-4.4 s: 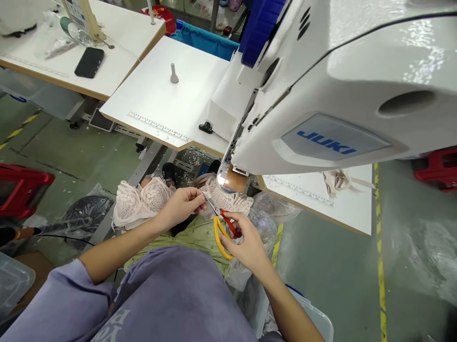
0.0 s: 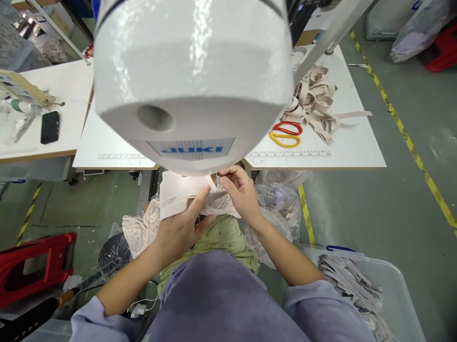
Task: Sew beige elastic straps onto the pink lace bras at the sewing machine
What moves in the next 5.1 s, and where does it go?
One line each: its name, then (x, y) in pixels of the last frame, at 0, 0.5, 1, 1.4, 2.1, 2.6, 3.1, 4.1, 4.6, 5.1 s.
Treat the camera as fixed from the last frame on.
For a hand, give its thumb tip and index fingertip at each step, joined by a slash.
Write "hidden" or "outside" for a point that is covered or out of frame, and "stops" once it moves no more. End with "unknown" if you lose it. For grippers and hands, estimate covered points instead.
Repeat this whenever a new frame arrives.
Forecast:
pink lace bra: (193, 195) (194, 195) (217, 216) (225, 215) (214, 229) (212, 233) (210, 232) (217, 240) (228, 264) (238, 201)
left hand: (211, 217)/(206, 185) (214, 219)/(192, 187) (241, 260)/(227, 220) (210, 239)/(212, 218) (210, 235)/(205, 246) (208, 240)/(206, 252) (209, 240)/(205, 245) (205, 220)/(204, 225) unknown
right hand: (222, 177)/(221, 174) (211, 191)/(218, 181) (231, 209)/(224, 211) (232, 214)/(231, 224) (225, 234)/(222, 235) (224, 240)/(220, 241) (221, 237)/(215, 236) (216, 245)/(210, 238) (228, 256)/(216, 244) unknown

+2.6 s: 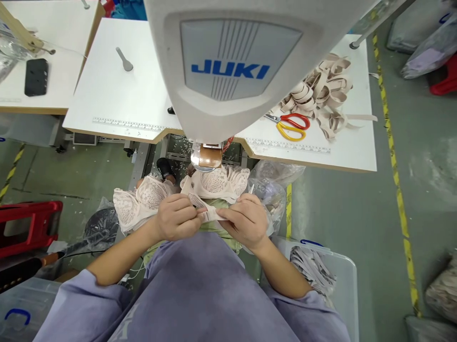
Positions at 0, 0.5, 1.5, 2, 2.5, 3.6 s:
pink lace bra: (207, 207) (206, 205) (212, 213) (221, 233) (233, 186) (201, 233)
left hand: (202, 212)/(199, 223) (204, 212)/(200, 216) (203, 192)/(200, 198) unknown
right hand: (218, 215)/(213, 215) (216, 211)/(209, 209) (210, 217)/(205, 211) (223, 224)/(211, 216) unknown

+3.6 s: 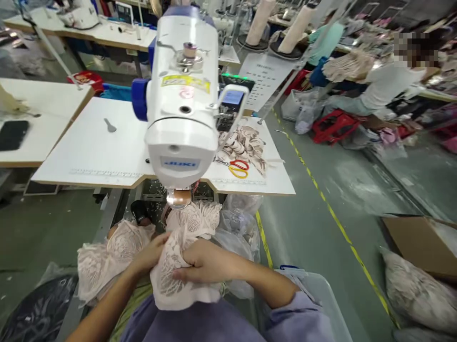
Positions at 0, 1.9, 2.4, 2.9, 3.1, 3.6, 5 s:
pink lace bra: (182, 271) hidden hidden outside outside outside (184, 304)

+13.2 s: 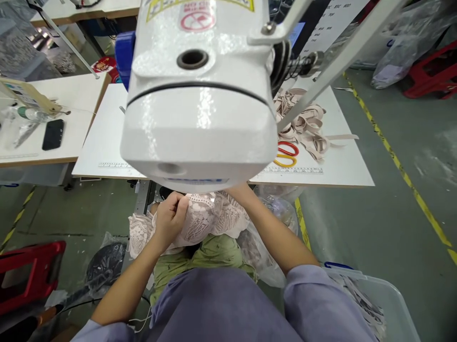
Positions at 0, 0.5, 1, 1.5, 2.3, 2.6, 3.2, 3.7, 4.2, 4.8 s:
pink lace bra: (204, 217) (210, 216) (219, 237) (225, 245) (207, 258) (208, 260) (209, 261) (208, 261) (210, 260) (205, 256)
beige elastic strap: hidden hidden (211, 199) (266, 217) (210, 244) (208, 246) (209, 247) (198, 254) (199, 248) (202, 240)
left hand: (185, 197)/(184, 207) (194, 197)/(185, 197) (213, 223)/(214, 228) (195, 248)/(187, 251) (199, 248)/(206, 239) (203, 247)/(205, 250) (196, 248)/(204, 244) (195, 253)/(201, 253) (197, 244)/(197, 247) (198, 234)/(201, 235)

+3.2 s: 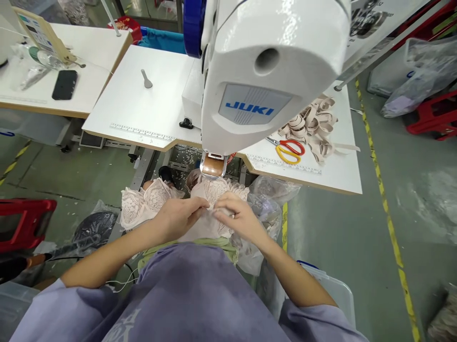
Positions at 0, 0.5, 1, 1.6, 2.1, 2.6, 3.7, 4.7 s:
pink lace bra: (209, 220) (210, 219) (210, 220) (208, 214) (209, 214) (216, 210) (214, 204) (213, 190)
beige elastic strap: (211, 209) (202, 212) (201, 210) (207, 201) (210, 197) (220, 194) (221, 184) (216, 167)
left hand: (200, 208)/(206, 207) (200, 210)/(205, 212) (200, 206)/(199, 209) (205, 195)/(208, 197) (206, 194)/(211, 195) (213, 199)/(213, 198) (213, 186)/(207, 191) (189, 169)/(208, 171)
right hand: (214, 211)/(212, 211) (205, 222)/(201, 227) (204, 215)/(199, 218) (207, 207)/(201, 207) (212, 202)/(206, 200) (220, 193)/(218, 200) (219, 185)/(218, 190) (218, 170)/(213, 165)

